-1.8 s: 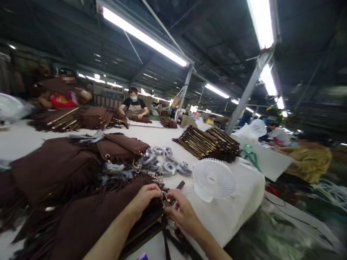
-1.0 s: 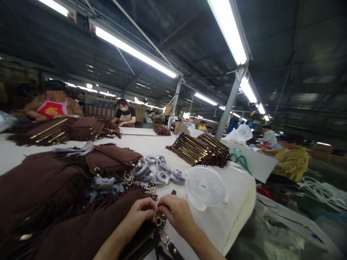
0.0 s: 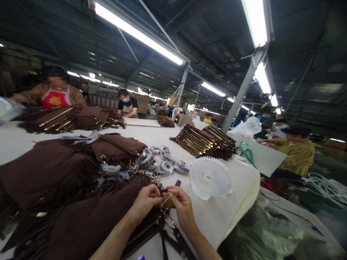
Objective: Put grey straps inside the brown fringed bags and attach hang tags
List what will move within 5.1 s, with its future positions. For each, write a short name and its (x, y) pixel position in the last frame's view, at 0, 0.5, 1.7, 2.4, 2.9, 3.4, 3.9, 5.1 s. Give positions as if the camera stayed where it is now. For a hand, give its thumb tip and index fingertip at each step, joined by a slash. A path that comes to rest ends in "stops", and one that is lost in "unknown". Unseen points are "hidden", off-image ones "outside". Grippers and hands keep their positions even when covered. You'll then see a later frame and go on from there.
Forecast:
brown fringed bag: (95, 220) (94, 222) (105, 230) (127, 229) hidden hidden hidden hidden
brown fringed bag: hidden hidden hidden hidden (94, 217) (104, 242) (100, 241) (106, 230)
brown paper hang tag: (168, 201) (165, 195) outside (180, 222) hidden hidden hidden hidden
left hand: (164, 203)/(159, 199) (160, 196)/(155, 194) outside/(127, 224) (73, 254)/(98, 234) unknown
right hand: (170, 192)/(168, 195) (168, 191)/(167, 196) (167, 228)/(165, 212) (184, 210)/(172, 194) unknown

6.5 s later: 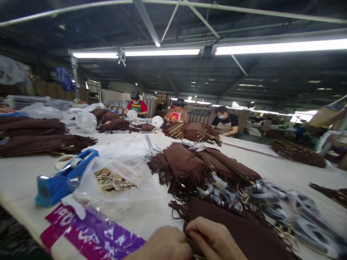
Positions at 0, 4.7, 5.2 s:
brown fringed bag: (233, 233) (274, 259) (274, 259)
coiled grey strap: hidden (219, 228) (208, 222)
left hand: (187, 255)/(184, 257) (208, 251)/(212, 242) (213, 229)/(205, 226)
right hand: (185, 234)/(182, 242) outside outside

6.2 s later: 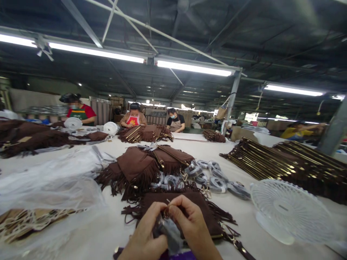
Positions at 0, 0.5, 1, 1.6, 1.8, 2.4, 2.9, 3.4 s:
coiled grey strap: (169, 233) (167, 244) (169, 249) (169, 249) (172, 253) outside outside outside
left hand: (164, 240)/(171, 215) (158, 255)/(171, 224) (171, 225)/(169, 218) (168, 225)/(163, 220) (171, 227)/(171, 227) (191, 224)/(186, 240) (164, 237)/(166, 233) (159, 203)/(159, 211)
right hand: (169, 207)/(170, 214) (175, 202)/(176, 210) (176, 197)/(176, 204) (171, 221)/(170, 228) (173, 226)/(173, 232) (202, 247)/(199, 236) (247, 246)/(245, 254) (192, 236)/(192, 244)

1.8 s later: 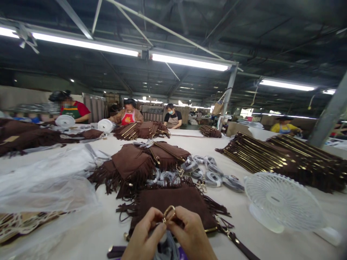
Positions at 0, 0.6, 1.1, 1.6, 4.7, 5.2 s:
brown fringed bag: (172, 208) (172, 208) (176, 211) (175, 204) (167, 206) (165, 208)
coiled grey strap: (167, 249) outside outside (227, 259) stops
left hand: (165, 224)/(165, 223) (185, 220)/(179, 237) (158, 233)/(161, 229) (154, 200)/(153, 208) unknown
right hand: (167, 223)/(167, 228) (195, 243)/(192, 232) (239, 239)/(238, 247) (187, 231)/(186, 239) (208, 220)/(202, 222) (204, 215)/(199, 214)

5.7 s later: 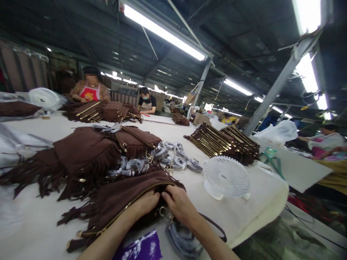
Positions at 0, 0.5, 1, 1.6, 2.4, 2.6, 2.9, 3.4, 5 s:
brown fringed bag: (127, 199) (125, 198) (126, 199) (126, 199) (128, 198) (127, 198) (125, 200) (127, 200) (130, 208)
coiled grey strap: (183, 239) (176, 224) (175, 222) (174, 223) (177, 227) (177, 227) (177, 230) (177, 227) hidden
left hand: (159, 195)/(161, 194) (169, 195)/(169, 194) (170, 198)/(166, 200) (171, 197)/(168, 199) (168, 197)/(167, 200) (168, 198)/(166, 200) (167, 200)/(165, 204) (165, 207)/(176, 203) outside
right hand: (167, 194)/(162, 196) (172, 180)/(169, 180) (180, 180)/(175, 183) (172, 189)/(169, 191) (169, 198)/(171, 200) (168, 199)/(171, 201) (169, 204)/(170, 207) (177, 248)/(179, 221) outside/(121, 259)

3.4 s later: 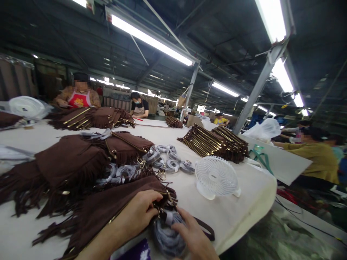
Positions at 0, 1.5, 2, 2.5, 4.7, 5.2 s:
brown fringed bag: (114, 209) (117, 218) (116, 219) (115, 220) (106, 225) (106, 225)
left hand: (154, 212)/(165, 208) outside unknown
right hand: (168, 256)/(170, 227) outside unknown

